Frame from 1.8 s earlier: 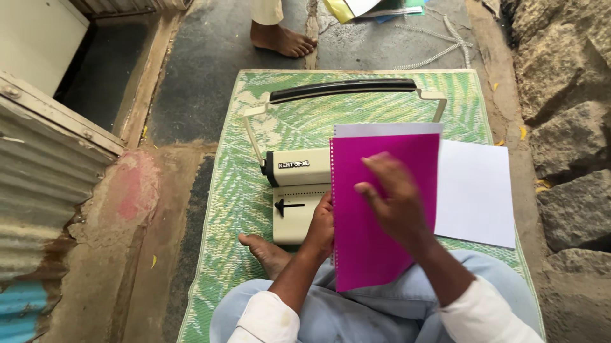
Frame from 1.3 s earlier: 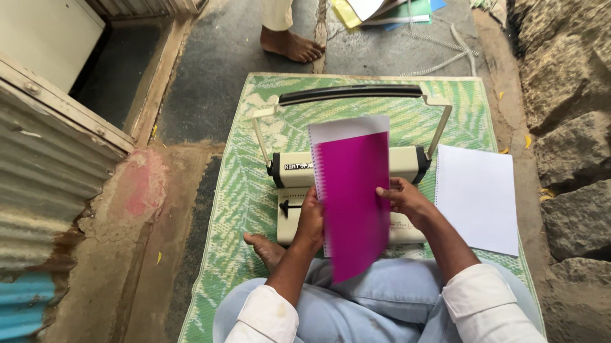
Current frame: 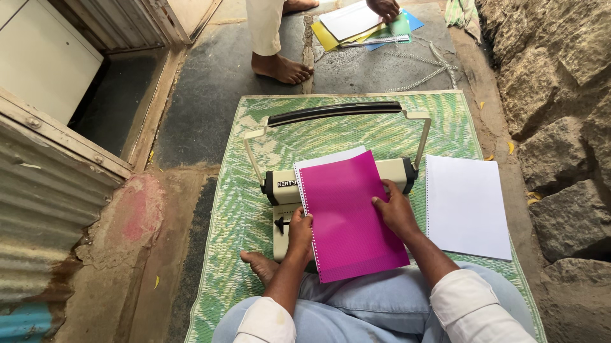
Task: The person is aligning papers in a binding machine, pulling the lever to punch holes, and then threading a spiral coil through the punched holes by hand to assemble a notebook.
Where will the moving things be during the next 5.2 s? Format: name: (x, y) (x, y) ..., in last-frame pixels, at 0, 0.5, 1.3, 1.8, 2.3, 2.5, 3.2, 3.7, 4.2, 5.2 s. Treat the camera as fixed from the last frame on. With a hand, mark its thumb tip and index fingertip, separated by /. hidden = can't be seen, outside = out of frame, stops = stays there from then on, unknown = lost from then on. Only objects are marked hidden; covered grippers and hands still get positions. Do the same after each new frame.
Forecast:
punched paper stack with magenta cover: (352, 213) (350, 216) (345, 216) (346, 211) (344, 215) (343, 216) (345, 218) (339, 218) (310, 227) (342, 265)
single magenta cover sheet: hidden hidden hidden hidden hidden hidden hidden (412, 146) (391, 171) (351, 241)
left hand: (311, 215)/(313, 207) (309, 214)/(313, 209) (309, 213)/(310, 213) (307, 215)/(313, 211) (308, 216)/(313, 211) (309, 221)/(313, 214) (308, 220)/(315, 219) (304, 214)/(305, 212) (289, 206)/(291, 197) (324, 256)/(332, 243)
right hand: (375, 200)/(383, 183) (377, 198)/(378, 194) (376, 210)/(374, 203) (378, 208)/(376, 200) (375, 208)/(373, 201) (372, 209)/(371, 201) (371, 213)/(374, 203) (390, 215)/(440, 175) (416, 212)/(414, 207) (361, 238)/(342, 227)

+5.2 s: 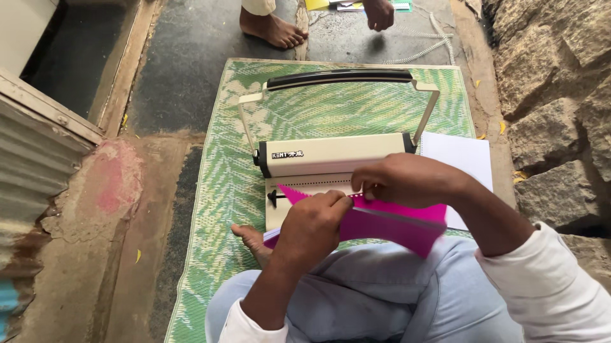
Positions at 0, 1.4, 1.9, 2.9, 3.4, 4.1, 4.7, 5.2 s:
punched paper stack with magenta cover: (358, 227) (366, 167) (364, 161) (351, 173) (370, 173) (351, 175) (343, 173) (279, 309)
left hand: (340, 219)/(349, 205) (323, 179)/(318, 168) (327, 183)/(320, 173) (324, 178)/(321, 170) (309, 170)/(301, 161) (304, 178)/(299, 170) (293, 170)/(291, 161) (219, 308)/(214, 292)
right hand: (377, 200)/(357, 189) (390, 179)/(393, 173) (390, 175)/(396, 162) (372, 156)/(374, 150) (425, 174)/(431, 164) (389, 183)/(389, 173) (386, 179)/(383, 169) (337, 303)/(328, 285)

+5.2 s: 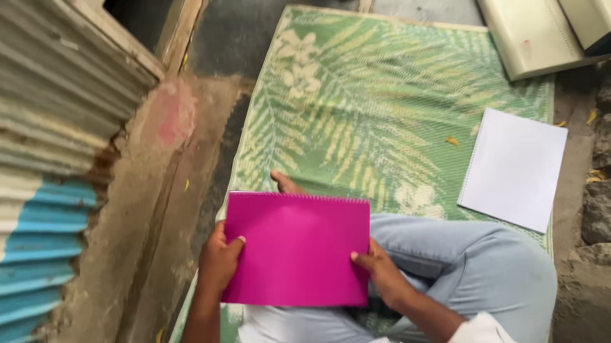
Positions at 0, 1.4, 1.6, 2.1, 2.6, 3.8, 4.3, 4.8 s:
punched paper stack with magenta cover: (297, 250) (359, 159) (360, 161) (361, 161) (359, 164) (349, 169) (355, 163) (373, 114)
white spiral binding coil: hidden (435, 76) (440, 86) (537, 122) (427, 145) (413, 145) (418, 137) (442, 123)
left hand: (245, 236)/(243, 222) (320, 144)/(319, 138) (321, 142)/(317, 142) (318, 145)/(321, 136) (321, 151)/(324, 140) (380, 146)/(381, 134) (318, 132)/(304, 112) (324, 113)/(321, 105)
right hand: (352, 257)/(346, 240) (445, 80)/(447, 70) (445, 93)/(454, 92) (555, 87)/(567, 77) (412, 147)/(414, 144) (404, 153)/(400, 149) (407, 142)/(405, 136) (431, 126)/(430, 115)

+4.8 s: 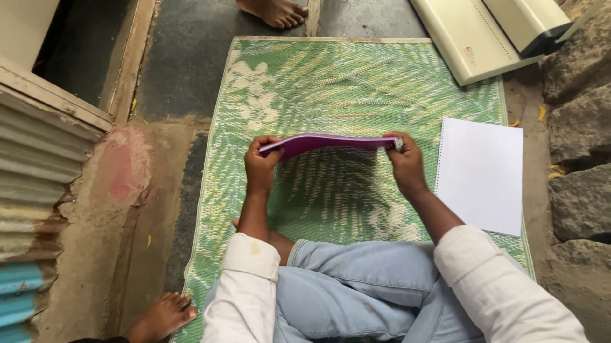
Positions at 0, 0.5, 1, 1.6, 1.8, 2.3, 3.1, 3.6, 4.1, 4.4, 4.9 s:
punched paper stack with magenta cover: (329, 144) (326, 146) (319, 184) (319, 183) (317, 183) (316, 183) (314, 185) (306, 194) stops
white spiral binding coil: (397, 144) (397, 136) (378, 160) (380, 160) (378, 160) (377, 159) (364, 162) (368, 159) (367, 163) (365, 163) (362, 168)
left hand: (282, 149)/(277, 141) (278, 140)/(268, 128) (279, 169)/(269, 155) (283, 160)/(276, 151) (280, 163)/(273, 156) (280, 163)/(273, 156) (345, 158)/(343, 154) (350, 163)/(348, 160) (351, 164)/(352, 160) (351, 166)/(352, 162) (355, 170)/(351, 162)
right hand: (387, 147)/(384, 138) (387, 139)/(384, 134) (366, 166)/(364, 162) (367, 166)/(368, 162) (366, 165)/(368, 163) (365, 165)/(367, 164) (352, 170)/(353, 167) (367, 161)/(366, 159) (362, 164)/(361, 160) (361, 165)/(360, 161) (359, 169)/(362, 171)

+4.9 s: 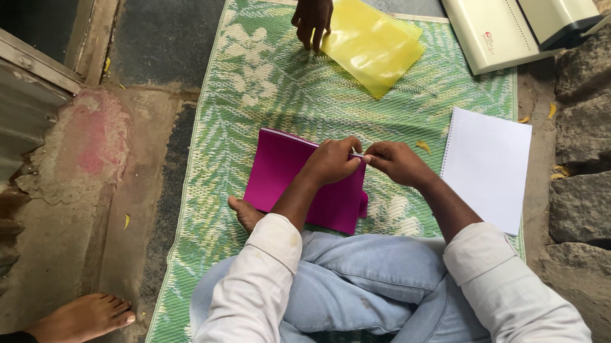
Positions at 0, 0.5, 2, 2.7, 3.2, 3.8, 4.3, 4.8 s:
single magenta cover sheet: hidden (299, 135) (298, 136) (295, 136) (295, 137) (296, 139) (297, 142) (287, 60)
white spiral binding coil: (367, 157) (371, 157) (365, 161) (368, 163) (368, 162) (370, 164) (363, 172) (355, 175)
left hand: (361, 159)/(357, 151) (362, 160)/(359, 156) (357, 171)/(354, 158) (357, 171)/(356, 162) (356, 167)/(356, 159) (354, 162)/(356, 160) (344, 157)/(349, 152) (209, 78)/(205, 80)
right hand: (364, 159)/(366, 160) (366, 156)/(370, 166) (362, 161)/(364, 162) (362, 168)/(367, 163) (361, 168)/(367, 159) (361, 171)/(364, 159) (355, 178)/(354, 171) (349, 178)/(347, 173)

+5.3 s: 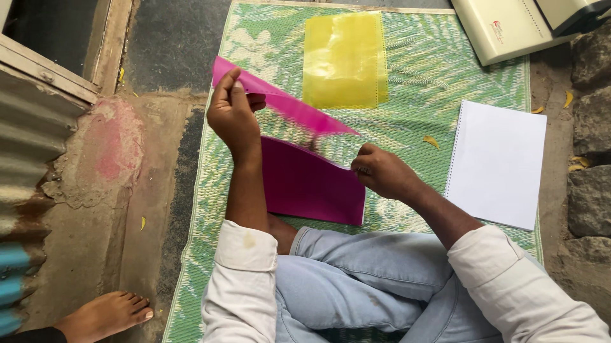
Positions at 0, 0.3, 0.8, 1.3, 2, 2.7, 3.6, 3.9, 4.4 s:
single magenta cover sheet: (284, 103) (204, 68) (283, 108) (325, 64) (329, 135) (330, 159) (281, 154) (276, 149) (272, 149)
white spiral binding coil: (363, 171) hidden hidden hidden hidden hidden hidden (374, 152) (377, 154)
left hand: (234, 81)/(241, 74) (197, 77)/(184, 55) (264, 62)/(255, 61) (300, 34)/(300, 38) (279, 101)/(289, 99) (319, 176)/(329, 149) (344, 162)/(339, 156) (340, 156)/(329, 148) (339, 157)/(343, 152)
right hand: (356, 176)/(353, 170) (355, 175)/(352, 171) (354, 180)/(351, 175) (353, 182)/(350, 179) (357, 174)/(357, 174) (356, 180)/(352, 175) (366, 163)/(362, 155) (364, 155)/(365, 132) (365, 156)/(365, 134)

